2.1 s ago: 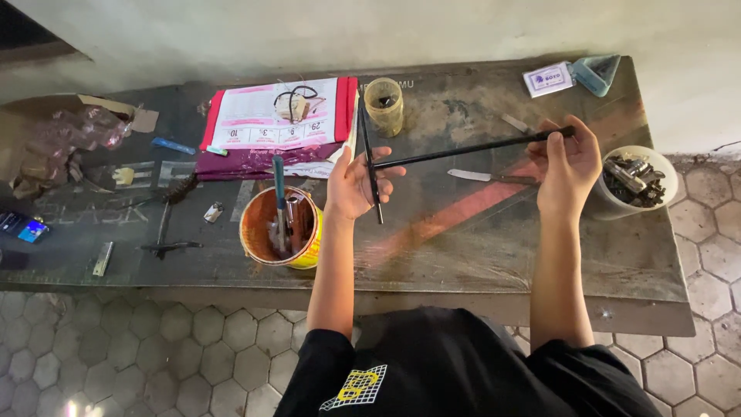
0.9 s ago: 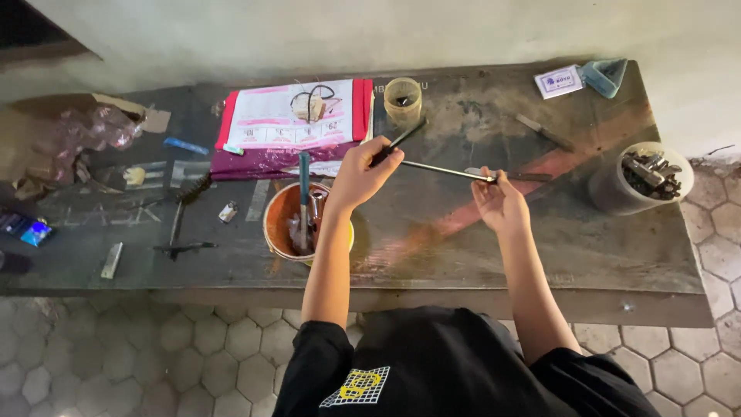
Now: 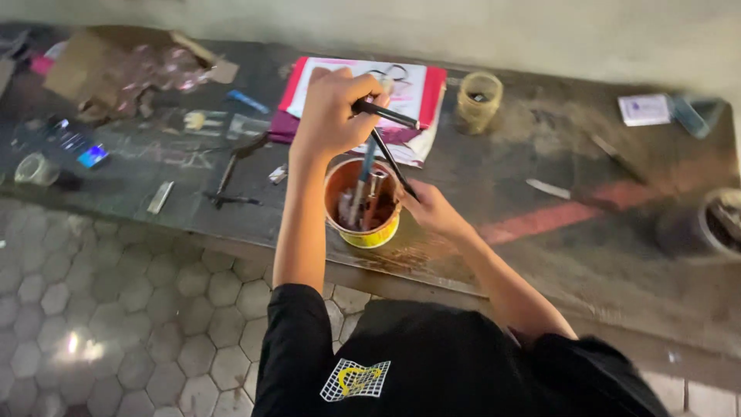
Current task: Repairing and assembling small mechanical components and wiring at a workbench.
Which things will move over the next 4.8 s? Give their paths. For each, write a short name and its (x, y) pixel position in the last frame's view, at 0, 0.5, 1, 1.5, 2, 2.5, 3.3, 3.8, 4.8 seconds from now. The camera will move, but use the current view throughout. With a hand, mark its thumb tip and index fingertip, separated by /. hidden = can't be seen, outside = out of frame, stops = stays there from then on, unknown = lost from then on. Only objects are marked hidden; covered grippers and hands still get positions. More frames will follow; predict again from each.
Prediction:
black T-handle wrench: (382, 145) (336, 161) (343, 146) (356, 158) (362, 127) (382, 128) (479, 129) stops
knife with bright blade and brown handle: (570, 195) (570, 195) (570, 195) (570, 195) (570, 195) (575, 181) (616, 143) (574, 131) (661, 94)
pointed knife with dark handle: (618, 159) (618, 159) (618, 159) (618, 159) (618, 159) (618, 159) (618, 159) (641, 149) (685, 115)
left hand: (383, 103)/(374, 102) (346, 119)/(327, 136) (360, 101)/(345, 120) (372, 124)/(354, 142) (351, 121)/(347, 131) (366, 127)/(359, 125) (609, 162)/(602, 173) (553, 161)/(566, 161) (607, 135)/(599, 124)
right hand: (395, 196)/(398, 201) (342, 199)/(350, 209) (348, 187)/(356, 188) (367, 193)/(373, 184) (360, 194)/(364, 175) (567, 185)/(571, 170) (607, 170)/(604, 161) (643, 170)/(659, 155) (684, 164)/(672, 167)

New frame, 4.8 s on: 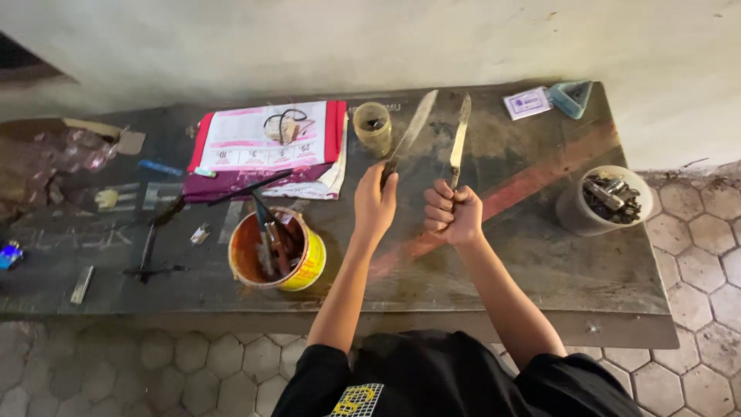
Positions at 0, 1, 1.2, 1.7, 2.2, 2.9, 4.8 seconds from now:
knife with bright blade and brown handle: (405, 141) (367, 145) (391, 149) (336, 167) (256, 203) hidden hidden
pointed knife with dark handle: (459, 148) (463, 150) (429, 145) (361, 158) (301, 180) hidden hidden
small purple and white plastic box: (527, 103) (527, 103) (527, 103) (527, 103) (527, 103) (527, 103) (555, 111)
yellow and orange tool bucket: (277, 249) (277, 249) (277, 249) (277, 249) (277, 249) (323, 211) hidden
left hand: (394, 173)/(389, 164) (371, 176)/(393, 168) (391, 181)/(410, 169) (359, 185)/(373, 159) (216, 195)/(230, 192) (267, 182)/(278, 186) unknown
right hand: (458, 194)/(451, 197) (464, 174)/(436, 181) (431, 181)/(409, 183) (376, 188)/(372, 166) (307, 178)/(302, 167) (299, 203)/(302, 204) (539, 128)/(583, 105)

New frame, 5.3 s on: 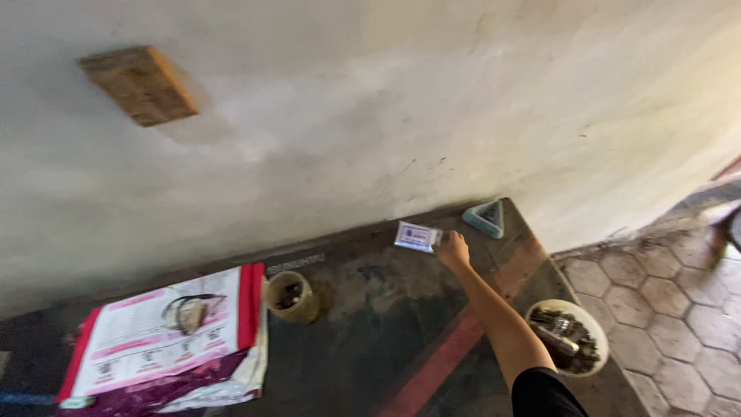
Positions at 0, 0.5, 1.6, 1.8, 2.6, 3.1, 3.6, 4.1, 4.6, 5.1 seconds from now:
small purple and white plastic box: (418, 237) (418, 243) (385, 282) (369, 300) outside outside outside stops
right hand: (434, 248)/(444, 238) (418, 255)/(438, 239) (392, 276)/(396, 274) (378, 289)/(382, 284) (282, 416)/(288, 386) outside outside/(245, 412) (281, 412)/(285, 386) outside/(290, 402) outside

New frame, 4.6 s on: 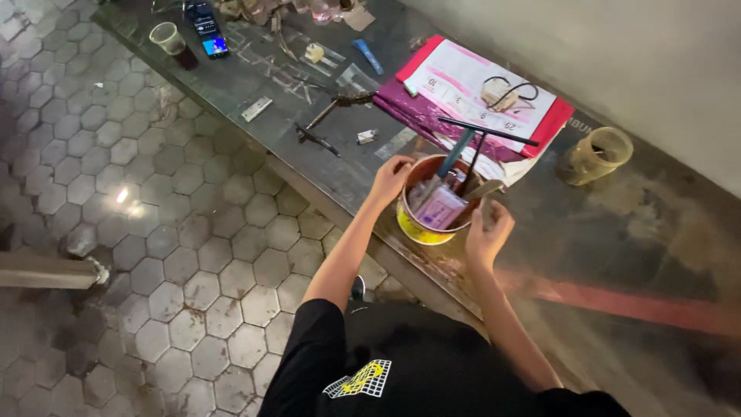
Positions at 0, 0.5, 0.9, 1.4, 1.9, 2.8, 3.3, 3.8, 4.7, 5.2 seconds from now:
yellow and orange tool bucket: (439, 200) (389, 229) stops
small white and blue bottle: (367, 137) (367, 137) (367, 137) (342, 167) (340, 136) (315, 125) (327, 145) (441, 251) (424, 268) (414, 277)
black slim hand tool: (317, 140) (317, 140) (317, 140) (285, 165) (218, 143) (218, 143) (218, 143) (297, 190) (321, 158) (315, 149)
rusty chain tool: (354, 100) (354, 100) (354, 100) (354, 100) (354, 100) (354, 100) (354, 100) (354, 100) (343, 145) (339, 152)
left hand: (411, 164)/(413, 161) (342, 170)/(348, 171) (307, 176)/(308, 167) (308, 185)/(313, 175) (331, 135)/(337, 122) (317, 138)/(320, 108) (330, 161)/(328, 133) (311, 202)/(312, 187) (324, 163)/(327, 154) (315, 128)/(320, 130)
right hand: (472, 209)/(486, 201) (388, 197)/(391, 191) (355, 175)/(359, 170) (348, 178)/(347, 160) (331, 144)/(343, 130) (324, 144)/(334, 120) (350, 159)/(365, 137) (449, 252)/(463, 243) (405, 237)/(410, 231) (337, 186)/(341, 177)

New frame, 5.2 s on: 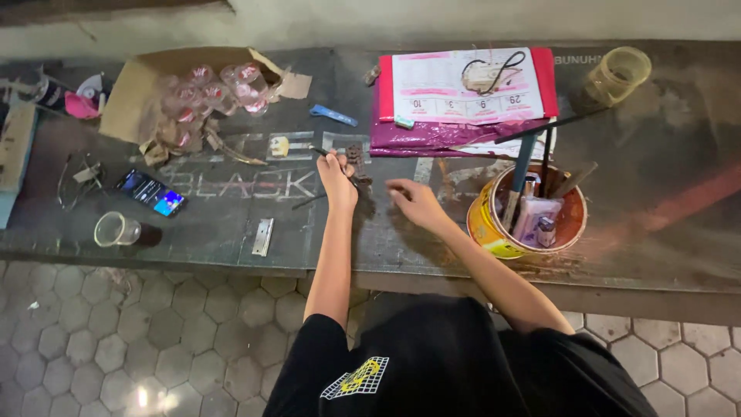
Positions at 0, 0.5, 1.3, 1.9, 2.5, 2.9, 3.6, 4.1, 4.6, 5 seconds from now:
black slim hand tool: (342, 171) (358, 188) (343, 163) (391, 148) (427, 146) (500, 161) (566, 184) (533, 209) (517, 235) (517, 235)
rusty chain tool: (355, 162) (360, 154) (359, 179) (360, 173) stops
bent metal rod: hidden (364, 178) (394, 189) (399, 197) (399, 197) (399, 197) (399, 197) (399, 197) (399, 197) (384, 188)
thin black rod: (309, 202) (309, 202) (309, 202) (309, 202) (309, 202) (309, 202) (309, 202) (309, 202) (309, 202) (329, 206)
left hand: (329, 152)/(334, 151) (341, 166)/(347, 162) (320, 128)/(336, 118) (334, 128)/(365, 132) (359, 131)/(382, 128) (438, 165)/(458, 168) (484, 175)/(492, 177) (388, 172)/(396, 170) (338, 185)/(332, 182) (355, 196)/(350, 193)
right hand: (391, 192)/(387, 182) (368, 184)/(366, 174) (425, 199)/(423, 186) (440, 155)/(420, 153) (484, 148)/(468, 149) (512, 162)/(510, 147) (565, 190)/(571, 190) (531, 216)/(547, 204) (401, 185)/(404, 175) (393, 196)/(398, 186)

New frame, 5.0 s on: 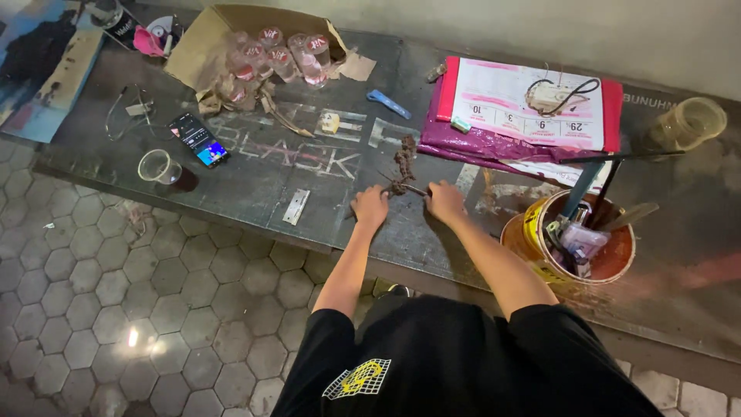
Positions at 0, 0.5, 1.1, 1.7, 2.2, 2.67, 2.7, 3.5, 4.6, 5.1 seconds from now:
rusty chain tool: (404, 162) (404, 172) (438, 174) (453, 184) (452, 185) (438, 151) (440, 149) (434, 135) (437, 152) (490, 152)
bent metal rod: (417, 190) (420, 176) (450, 141) (464, 144) (467, 142) (467, 109) (470, 106) (496, 134) (493, 177) (557, 155)
thin black rod: (373, 197) (388, 186) (422, 165) (441, 167) hidden hidden hidden (445, 207) (445, 207) hidden
left hand: (386, 193)/(381, 189) (390, 181)/(388, 179) (410, 161)/(408, 153) (427, 162)/(428, 153) (399, 174)/(398, 163) (440, 166)/(443, 162) (439, 166)/(441, 163) (387, 117)/(403, 129) (394, 118)/(408, 131) (465, 131)/(478, 146)
right hand: (424, 200)/(431, 190) (426, 182)/(430, 176) (458, 157)/(463, 147) (470, 163)/(476, 152) (471, 163)/(475, 152) (471, 138)/(475, 125) (476, 135)/(481, 123) (490, 149)/(492, 143) (498, 184)/(488, 189) (552, 161)/(548, 164)

